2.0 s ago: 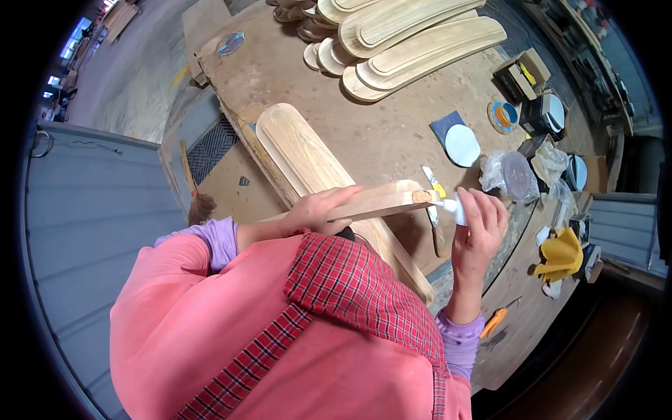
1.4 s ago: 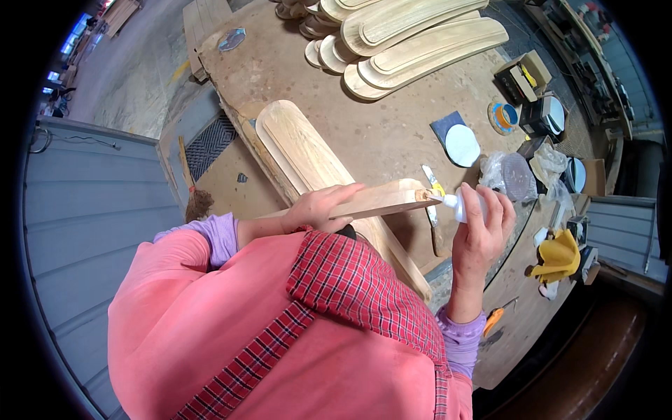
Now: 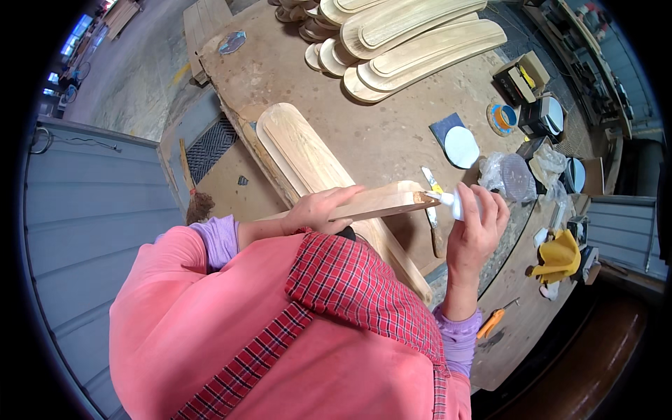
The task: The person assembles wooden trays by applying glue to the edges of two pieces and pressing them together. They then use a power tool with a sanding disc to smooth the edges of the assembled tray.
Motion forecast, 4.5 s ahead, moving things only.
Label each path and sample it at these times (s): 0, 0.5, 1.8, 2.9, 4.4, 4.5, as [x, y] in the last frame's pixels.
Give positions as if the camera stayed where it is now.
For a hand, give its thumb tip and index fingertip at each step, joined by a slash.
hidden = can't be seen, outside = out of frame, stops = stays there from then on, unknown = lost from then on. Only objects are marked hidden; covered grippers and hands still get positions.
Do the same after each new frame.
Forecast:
white glue bottle: [459, 205] [454, 203] [456, 209] [456, 205] [472, 187] [472, 186]
right hand: [467, 214]/[463, 187] [462, 210]/[459, 187] [463, 217]/[461, 193] [459, 219]/[459, 189] [465, 183]/[468, 179] [465, 182]/[468, 179]

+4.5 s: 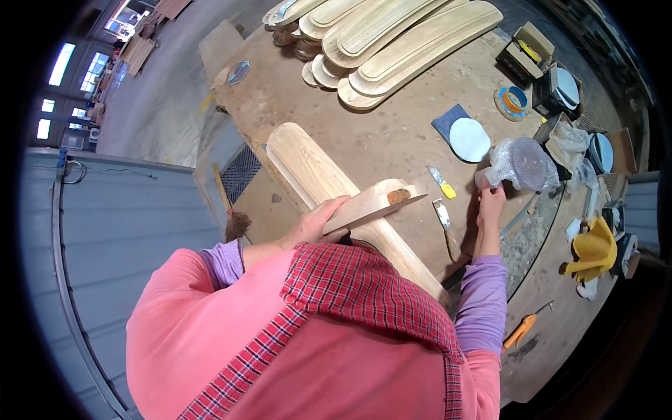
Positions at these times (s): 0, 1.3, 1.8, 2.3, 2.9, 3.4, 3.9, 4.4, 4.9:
oblong wooden tray with a dark knot: [350, 213] [362, 223] [363, 223] [365, 224] [366, 228] [366, 225] stops
left hand: [343, 234]/[349, 198] [374, 231]/[374, 205] unknown
right hand: [481, 177]/[485, 174] [553, 150]/[556, 151] [553, 139]/[554, 140] [561, 141]/[561, 140] [473, 201]/[474, 190] [434, 204]/[436, 194] [433, 217]/[426, 200] [414, 218]/[437, 183] [370, 258]/[393, 206]

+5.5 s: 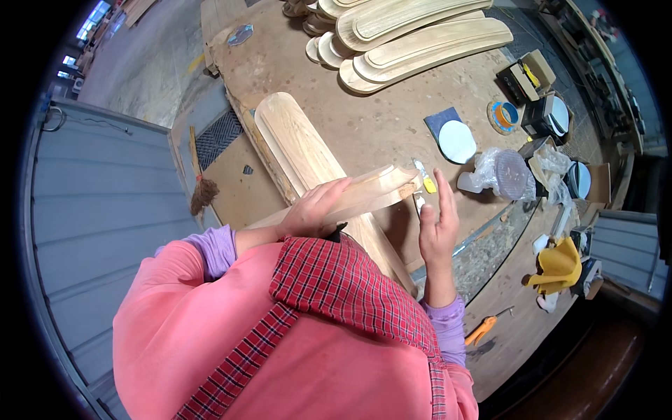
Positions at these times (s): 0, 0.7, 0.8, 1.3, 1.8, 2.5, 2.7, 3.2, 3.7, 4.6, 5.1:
white glue bottle: [468, 182] [461, 184] [455, 199] [440, 224] [425, 227] [430, 225] [429, 227] [431, 226] [425, 230] [427, 231] [513, 129]
left hand: [329, 222]/[348, 180] [331, 218]/[348, 179] [331, 220]/[348, 179] [329, 218]/[350, 179] [328, 215]/[348, 179] [327, 216]/[347, 179] [327, 216]/[347, 179] [327, 216]/[347, 179] [327, 217]/[347, 179] [329, 218]/[347, 178] [327, 215]/[330, 181]
right hand: [423, 200]/[442, 176] [466, 181]/[471, 181] [460, 193]/[465, 190] [435, 224]/[453, 200] [419, 227]/[436, 203] [421, 226]/[438, 203] [423, 226]/[439, 203] [423, 226]/[439, 203] [416, 229]/[433, 205] [416, 232]/[433, 208] [515, 127]/[520, 121]

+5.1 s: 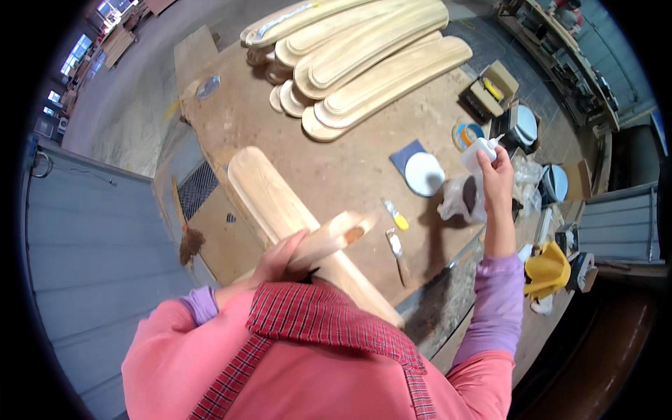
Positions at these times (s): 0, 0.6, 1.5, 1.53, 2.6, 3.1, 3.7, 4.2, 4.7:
oblong wooden tray with a dark knot: [313, 248] [315, 241] [292, 265] [292, 265] [273, 251] [260, 176] [286, 124] [343, 107] [394, 88]
white glue bottle: [478, 155] [485, 144] [482, 137] stops
left hand: [305, 265]/[303, 233] [309, 258]/[313, 229] [335, 276]/[344, 236] [332, 274]/[339, 234] [179, 232]/[190, 224] [180, 161]/[195, 153] [202, 117]/[219, 121] [243, 148]/[259, 147] [330, 127]/[333, 127]
right hand: [480, 152]/[485, 145] [495, 136]/[500, 139] [358, 250]/[355, 241] [360, 254]/[358, 244] [380, 278]/[373, 264] [393, 236]/[386, 218] [457, 161]/[450, 151] [423, 87]/[422, 98] [423, 94]/[417, 107]

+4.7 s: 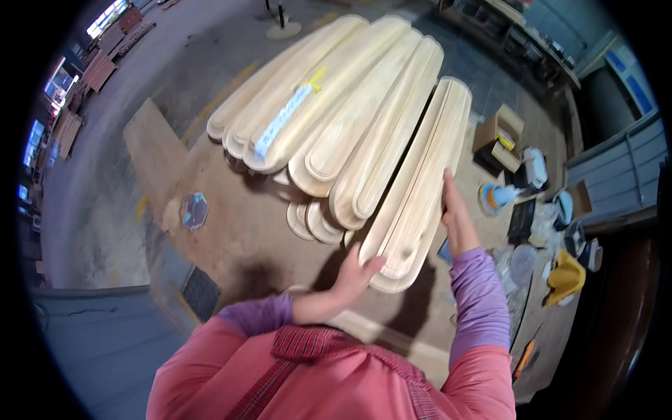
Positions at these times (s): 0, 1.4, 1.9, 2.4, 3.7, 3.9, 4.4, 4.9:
oblong wooden tray with a dark knot: [424, 181] [417, 202] stops
oblong wooden tray: [373, 333] [373, 333] [373, 333] [373, 333] [401, 347] [399, 345] [395, 347] [409, 346]
wooden-handled metal scraper: [463, 319] [463, 319] [463, 319] [463, 319] [463, 319] [463, 319] [472, 315] [469, 384]
left hand: [382, 257]/[374, 245] outside unknown
right hand: [444, 169]/[432, 176] [435, 388]/[433, 381] unknown

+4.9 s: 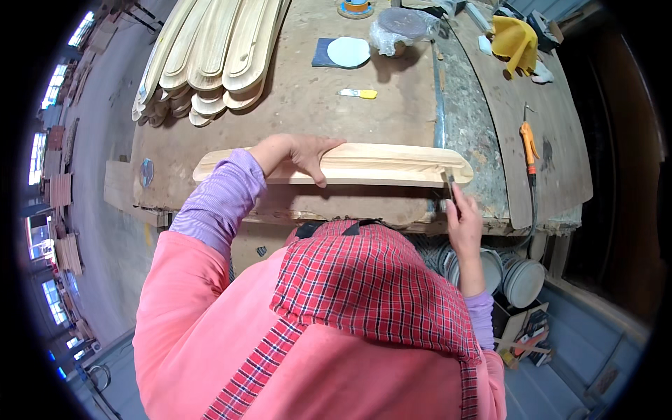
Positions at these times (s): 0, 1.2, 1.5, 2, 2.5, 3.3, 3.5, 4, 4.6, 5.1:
wooden-handled metal scraper: [453, 191] [457, 213] [443, 186] [457, 183] [456, 179] [465, 180] [458, 178] [461, 173] [466, 186] [439, 207]
left hand: [319, 185]/[345, 143] [321, 185]/[345, 143] [320, 186]/[346, 143] [320, 186]/[344, 143] [321, 184]/[345, 142] [320, 186]/[343, 142] [320, 185]/[345, 142] [320, 184]/[344, 142] [321, 190]/[345, 144] [325, 201]/[343, 153]
right hand: [451, 202]/[455, 183] [459, 201]/[455, 185] [443, 201]/[446, 182] [455, 194]/[458, 173] [455, 194]/[452, 174] [467, 200]/[462, 180] [471, 194]/[456, 174] [477, 188]/[458, 173] [470, 202]/[468, 183] [441, 216]/[443, 199]

